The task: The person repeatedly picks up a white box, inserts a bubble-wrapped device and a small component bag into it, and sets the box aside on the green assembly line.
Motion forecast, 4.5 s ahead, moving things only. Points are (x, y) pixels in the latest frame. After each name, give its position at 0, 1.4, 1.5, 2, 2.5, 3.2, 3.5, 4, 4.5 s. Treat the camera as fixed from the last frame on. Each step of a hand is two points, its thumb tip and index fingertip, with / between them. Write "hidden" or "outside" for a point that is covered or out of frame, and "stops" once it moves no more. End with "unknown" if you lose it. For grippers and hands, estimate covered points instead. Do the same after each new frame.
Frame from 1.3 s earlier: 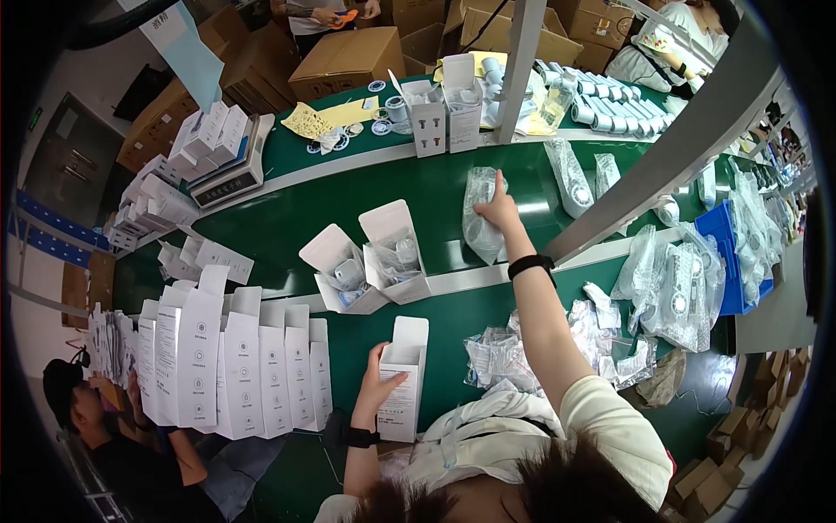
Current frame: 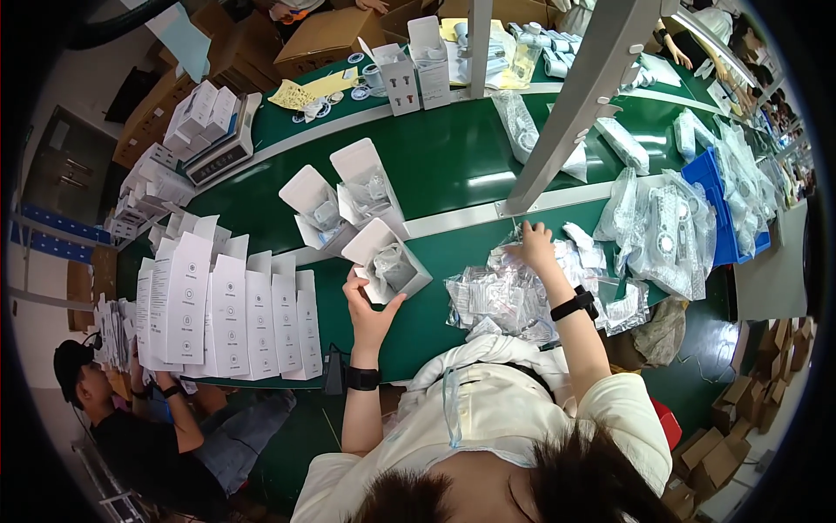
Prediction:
white product box: (320, 216) (334, 219) (331, 221) (274, 245) stops
white product box: (368, 194) (368, 194) (368, 194) (310, 228) (318, 222) stops
white product box: (388, 265) (428, 251) (460, 216) (355, 218) (356, 204) stops
white product box: hidden hidden hidden hidden hidden (439, 261) (423, 268) (421, 250) (394, 262)
bubble-wrapped device: (391, 267) (434, 244) (475, 207) (359, 220) (357, 205) stops
bubble-wrapped device: (519, 127) (519, 127) (519, 127) (519, 127) (476, 138) (474, 239) (507, 237) (426, 240) (399, 265)
small component bag: (516, 248) (447, 252) (487, 217) (365, 228) (364, 216) (364, 216) (364, 216) hidden hidden
left hand: (402, 294)/(366, 279) (361, 247)/(338, 235) (359, 245)/(338, 235) (312, 273)/(296, 273) (177, 317)/(136, 306) (430, 309)/(387, 261) (434, 299)/(409, 266) (446, 286)/(406, 268) (411, 292)/(375, 276)
right hand: (511, 244)/(521, 223) (433, 285)/(439, 220) (458, 254)/(468, 199) (371, 244)/(371, 187) (475, 140)/(489, 114) (467, 249)/(473, 209) (513, 223)/(528, 196) (439, 249)/(456, 216) (480, 287)/(478, 270)

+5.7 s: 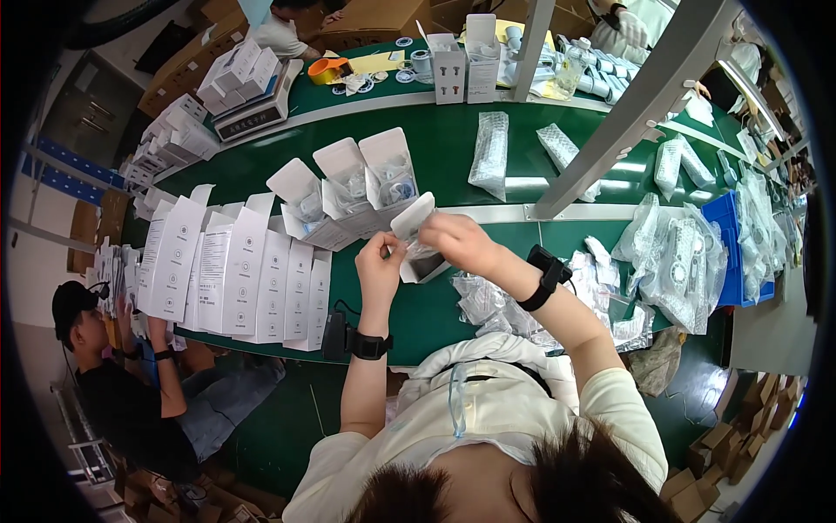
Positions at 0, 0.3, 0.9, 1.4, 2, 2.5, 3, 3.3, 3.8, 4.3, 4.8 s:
white product box: (421, 245) (412, 243) (445, 237) (450, 188) stops
white product box: hidden hidden hidden hidden hidden (470, 262) (403, 282) (416, 286) (427, 265) (437, 258) (412, 250)
bubble-wrapped device: (428, 241) (433, 239) (443, 235) (449, 192) (445, 182) stops
bubble-wrapped device: (490, 154) (490, 154) (490, 154) (483, 133) (508, 231) (492, 326) (511, 267) (511, 267) (511, 267) (523, 232) (420, 260)
bubble-wrapped device: (564, 156) (564, 156) (564, 156) (564, 156) (564, 156) (564, 156) (513, 153) (493, 162) (614, 234) stops
small component bag: (421, 242) (413, 267) (439, 260) (449, 211) stops
left hand: (404, 243)/(395, 246) (401, 245)/(395, 246) (422, 231)/(417, 234) (435, 191)/(431, 186) (167, 265)/(126, 254) (443, 325)/(409, 253) (419, 310)/(379, 254) (427, 317)/(397, 263) (437, 302)/(407, 260) (457, 291)/(417, 261) (433, 286)/(382, 266)
right hand: (431, 235)/(428, 233) (417, 263)/(413, 246) (481, 162)/(488, 150) (487, 162)/(500, 117) (513, 251)/(529, 198) (484, 296)/(495, 240) (498, 223)/(494, 183) (500, 208)/(501, 169) (520, 260)/(532, 227) (528, 225)/(548, 198) (447, 279)/(439, 252)

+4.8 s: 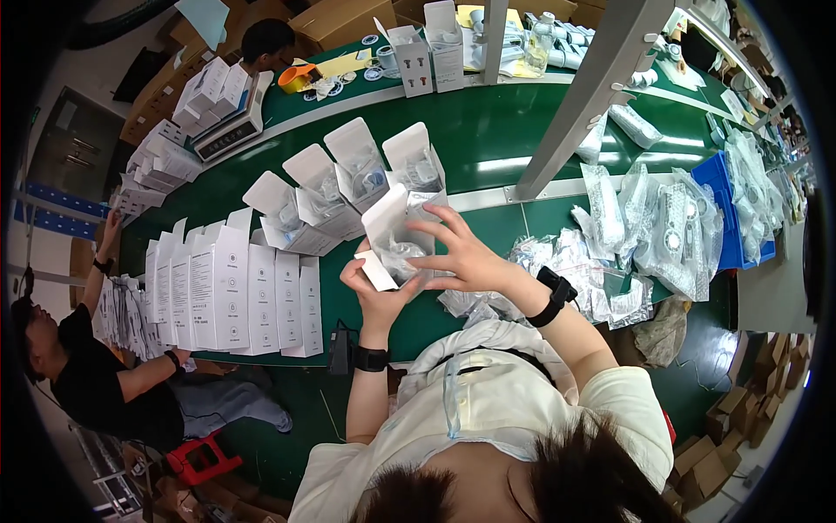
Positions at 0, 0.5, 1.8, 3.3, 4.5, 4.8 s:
white product box: (396, 246) (343, 271) (339, 266) (331, 269) stops
white product box: hidden hidden hidden (468, 271) (467, 236) (445, 230)
bubble-wrapped device: (402, 255) (348, 276) hidden (327, 269) stops
bubble-wrapped device: (592, 139) (592, 139) (592, 139) (592, 139) (623, 215) (507, 219)
small component bag: hidden (455, 276) (331, 274) hidden hidden hidden
left hand: (420, 280)/(366, 265) (368, 292)/(322, 271) (332, 272)/(325, 269) (436, 345)/(413, 292) (477, 274)/(445, 244) (466, 273)/(428, 248)
right hand: (432, 272)/(419, 246) (467, 287)/(460, 278) (367, 287)/(357, 283) (493, 315)/(468, 243) (654, 218)/(647, 197) (512, 224)/(539, 176)

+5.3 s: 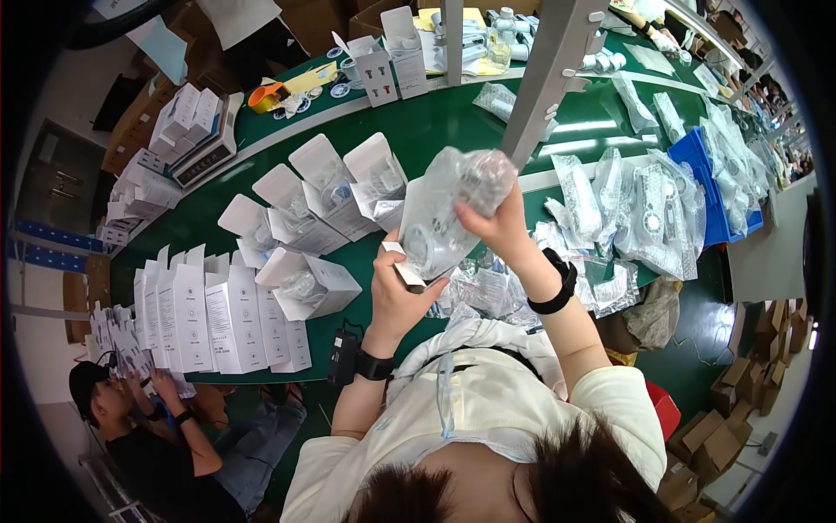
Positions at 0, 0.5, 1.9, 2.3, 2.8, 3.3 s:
white product box: (418, 248) (365, 248) (335, 244) stops
white product box: hidden hidden hidden (194, 309) (414, 218) (454, 257)
bubble-wrapped device: (451, 209) (370, 252) (339, 246) stops
bubble-wrapped device: (500, 103) (500, 103) (500, 103) (476, 120) (480, 138) (514, 225)
small component bag: hidden (435, 273) (342, 266) stops
left hand: (444, 282)/(402, 260) (390, 272)/(353, 260) (224, 283)/(185, 268) (197, 340)/(164, 317) (409, 290)/(317, 243) (454, 302)/(424, 241)
right hand: (451, 219)/(459, 183) (437, 268)/(438, 252) (384, 264)/(372, 234) (456, 108)/(459, 90) (464, 173)/(470, 155) (518, 209)/(532, 177)

